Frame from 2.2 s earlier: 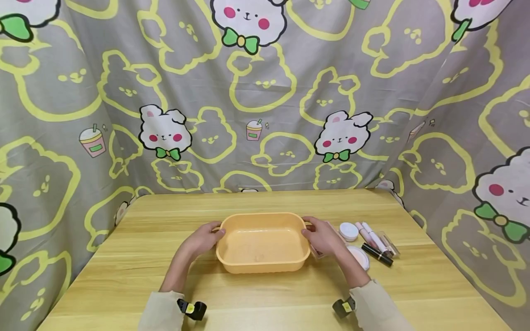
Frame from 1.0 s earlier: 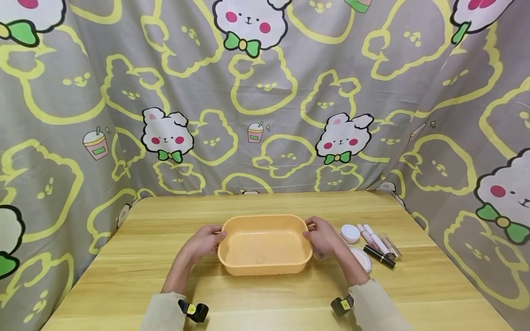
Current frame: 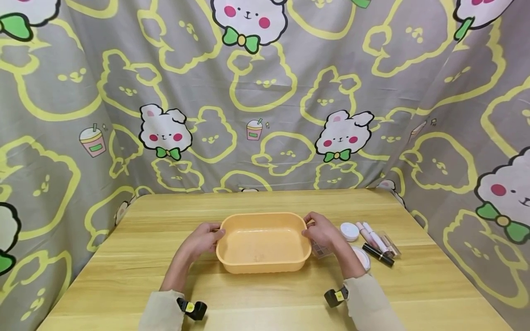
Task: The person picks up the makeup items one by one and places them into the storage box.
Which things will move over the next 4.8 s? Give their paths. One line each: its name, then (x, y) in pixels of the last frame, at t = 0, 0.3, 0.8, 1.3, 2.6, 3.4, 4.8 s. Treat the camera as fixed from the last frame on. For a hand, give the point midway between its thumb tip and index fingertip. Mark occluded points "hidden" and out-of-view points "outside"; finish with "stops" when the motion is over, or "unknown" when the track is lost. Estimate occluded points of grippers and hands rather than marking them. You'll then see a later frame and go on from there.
right hand: (303, 230) (303, 230) (306, 225) (323, 213) (318, 231) (319, 232) (323, 227)

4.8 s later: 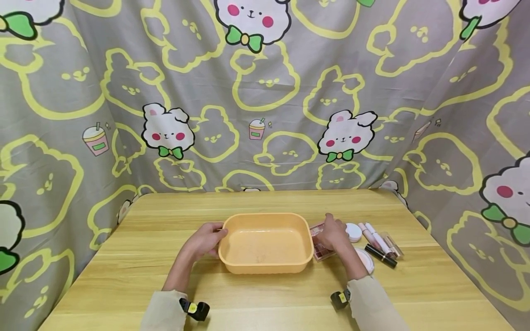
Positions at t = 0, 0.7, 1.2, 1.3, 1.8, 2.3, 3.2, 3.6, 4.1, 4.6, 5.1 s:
eyeshadow palette: (324, 240) (324, 237) (325, 236) (325, 236) (326, 233) (326, 231) (325, 223) (326, 219) (328, 215) (322, 217) (311, 222)
right hand: (325, 227) (331, 222) (333, 223) (332, 225) (332, 225) (333, 221) (335, 211) (338, 207) (339, 202) (335, 204) (322, 209)

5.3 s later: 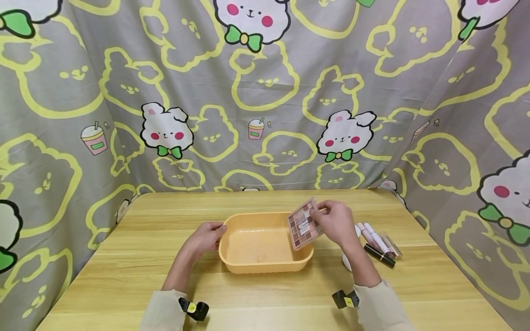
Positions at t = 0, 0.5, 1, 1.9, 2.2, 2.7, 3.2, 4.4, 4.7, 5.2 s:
eyeshadow palette: (305, 224) (298, 230) (292, 235) (293, 237) (293, 238) (283, 240) (280, 240) (274, 241) (270, 241) (257, 244)
right hand: (315, 211) (306, 218) (299, 223) (298, 226) (300, 226) (292, 230) (288, 230) (281, 230) (277, 232) (265, 236)

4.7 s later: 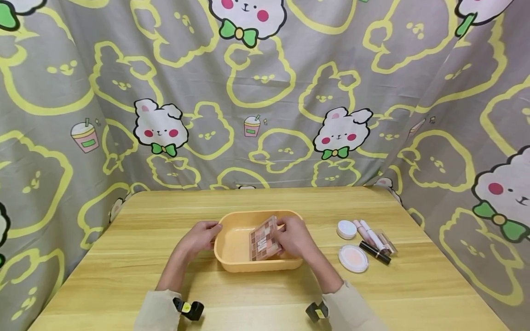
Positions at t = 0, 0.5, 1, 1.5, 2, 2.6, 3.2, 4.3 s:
eyeshadow palette: (266, 240) (253, 242) (246, 243) stops
right hand: (273, 231) (261, 234) (258, 235) (254, 237) (255, 238) (258, 241) stops

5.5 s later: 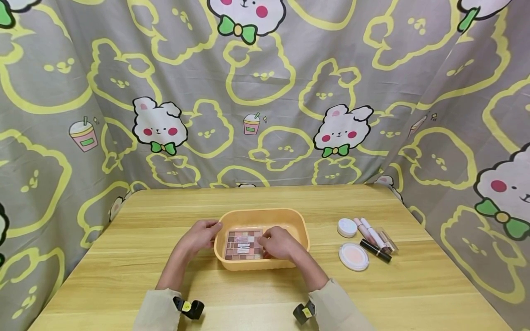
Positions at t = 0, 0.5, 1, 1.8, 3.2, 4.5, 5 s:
right hand: (258, 245) (258, 245) (263, 236) (283, 221) (321, 221) (343, 242) (346, 246)

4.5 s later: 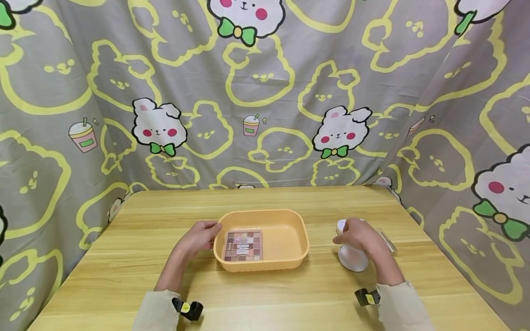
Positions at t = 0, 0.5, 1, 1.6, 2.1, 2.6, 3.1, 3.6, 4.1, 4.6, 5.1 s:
round white compact with pink powder: (353, 257) (353, 257) (353, 257) (347, 255) (341, 252) (340, 252) (340, 252) (339, 251) (337, 249) (337, 247) (336, 244)
right hand: (343, 243) (345, 247) (349, 252) (344, 250) (337, 250) (336, 248) (337, 247) (337, 247) (338, 247) (344, 243) (344, 238)

